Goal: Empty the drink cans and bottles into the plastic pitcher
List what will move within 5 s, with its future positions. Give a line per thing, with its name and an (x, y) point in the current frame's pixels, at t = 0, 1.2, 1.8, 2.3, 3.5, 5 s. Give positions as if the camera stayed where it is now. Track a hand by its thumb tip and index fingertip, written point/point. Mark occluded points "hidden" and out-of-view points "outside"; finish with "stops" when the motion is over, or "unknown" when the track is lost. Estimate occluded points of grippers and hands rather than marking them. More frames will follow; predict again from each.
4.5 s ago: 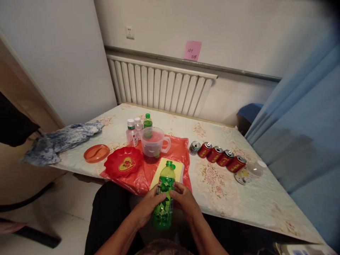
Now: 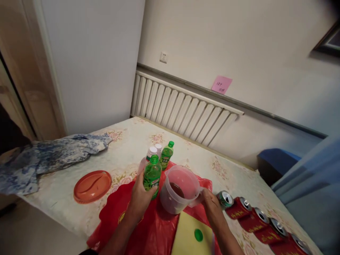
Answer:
green plastic bottle: (152, 178) (171, 192) (174, 196) stops
clear plastic pitcher: (178, 190) (205, 192) (216, 200) (217, 199) (217, 194) (215, 193)
left hand: (155, 185)/(150, 169) (170, 203)/(170, 182) (173, 205)/(174, 188) (174, 205)/(175, 190) stops
right hand: (203, 188)/(197, 195) (230, 179)/(236, 196) (235, 176)/(247, 194) (232, 175)/(247, 188) (226, 170)/(243, 179) (223, 168)/(242, 177)

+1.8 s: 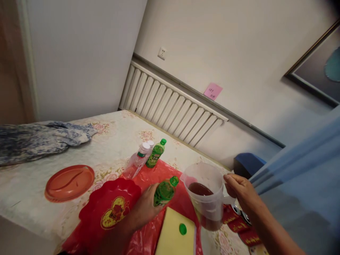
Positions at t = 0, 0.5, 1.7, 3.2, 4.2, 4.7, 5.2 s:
right hand: (223, 175)/(232, 190) (220, 173)/(231, 185) (216, 169)/(229, 177) (214, 167)/(229, 175) stops

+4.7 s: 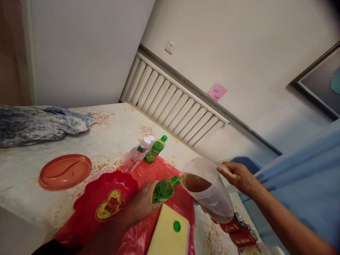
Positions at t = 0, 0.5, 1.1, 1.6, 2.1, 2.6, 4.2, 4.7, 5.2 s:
green plastic bottle: (164, 191) (164, 191) (164, 191) (164, 191) (164, 190) (163, 191) (177, 250) outside outside
green bottle cap: (177, 226) (177, 226) (177, 226) (177, 226) (177, 226) (177, 226) (184, 232) (237, 250) outside
clear plastic pitcher: (206, 189) (206, 189) (206, 189) (206, 189) (203, 192) (190, 178) (169, 179) stops
left hand: (163, 198)/(163, 184) (163, 199)/(163, 184) (163, 198)/(163, 184) (164, 198)/(163, 184) (162, 199)/(162, 184) (158, 204)/(163, 184) outside/(177, 226) outside/(191, 235) outside/(202, 240)
right hand: (216, 167)/(230, 176) (216, 167)/(230, 176) (216, 167)/(229, 176) (216, 167)/(229, 177) (218, 170)/(227, 183) (211, 169)/(214, 180) (180, 236)/(177, 225) (226, 249)/(220, 234) outside/(241, 247)

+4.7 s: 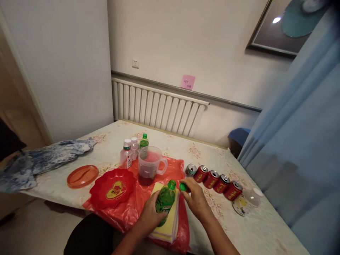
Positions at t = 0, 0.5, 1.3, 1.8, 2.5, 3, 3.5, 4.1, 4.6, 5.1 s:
green plastic bottle: (165, 202) (172, 202) (174, 203) (174, 203) (174, 202) (177, 203) (194, 208) (234, 196) stops
green bottle cap: (183, 187) (189, 187) (185, 194) (185, 192) (185, 190) (185, 181) (205, 190) (245, 184) stops
left hand: (164, 213)/(165, 191) (170, 214)/(172, 193) (172, 214)/(174, 195) (173, 214)/(175, 195) (171, 214)/(173, 194) (180, 212)/(178, 190) (190, 216)/(189, 194) (172, 202)/(170, 195) stops
right hand: (184, 191)/(179, 184) (190, 191)/(185, 185) (186, 192)/(181, 193) (183, 189)/(182, 191) (184, 189)/(184, 190) (180, 211)/(180, 192) (197, 215)/(195, 201) (234, 199)/(236, 192) (231, 203)/(237, 200) (225, 201)/(233, 205)

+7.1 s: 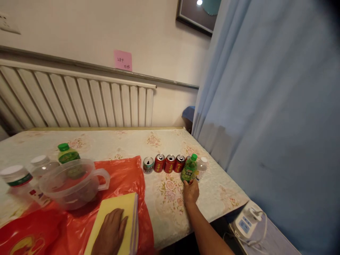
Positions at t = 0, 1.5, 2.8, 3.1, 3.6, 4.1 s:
left hand: (126, 218)/(124, 211) (126, 218)/(124, 211) (127, 217)/(124, 212) (127, 218)/(124, 212) (126, 219)/(125, 214) (122, 222)/(125, 219)
right hand: (186, 180)/(189, 182) (185, 179)/(188, 181) (186, 180)/(187, 182) (186, 181)/(187, 182) (187, 182)/(187, 183) (186, 188)/(185, 189)

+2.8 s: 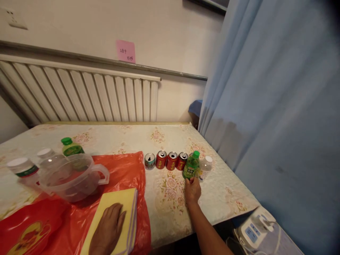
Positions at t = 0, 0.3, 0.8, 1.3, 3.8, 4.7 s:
clear bottle with white cap and green neck band: (30, 178) (30, 178) (30, 178) (30, 178) (36, 244) outside
left hand: (125, 213)/(123, 207) (125, 213)/(123, 207) (124, 214)/(124, 209) (120, 217)/(124, 214) (36, 253)/(31, 237) outside
right hand: (188, 179)/(189, 180) (188, 179)/(189, 181) (189, 181)/(189, 182) (188, 187)/(187, 188) (163, 199)/(165, 198) (102, 229)/(108, 227)

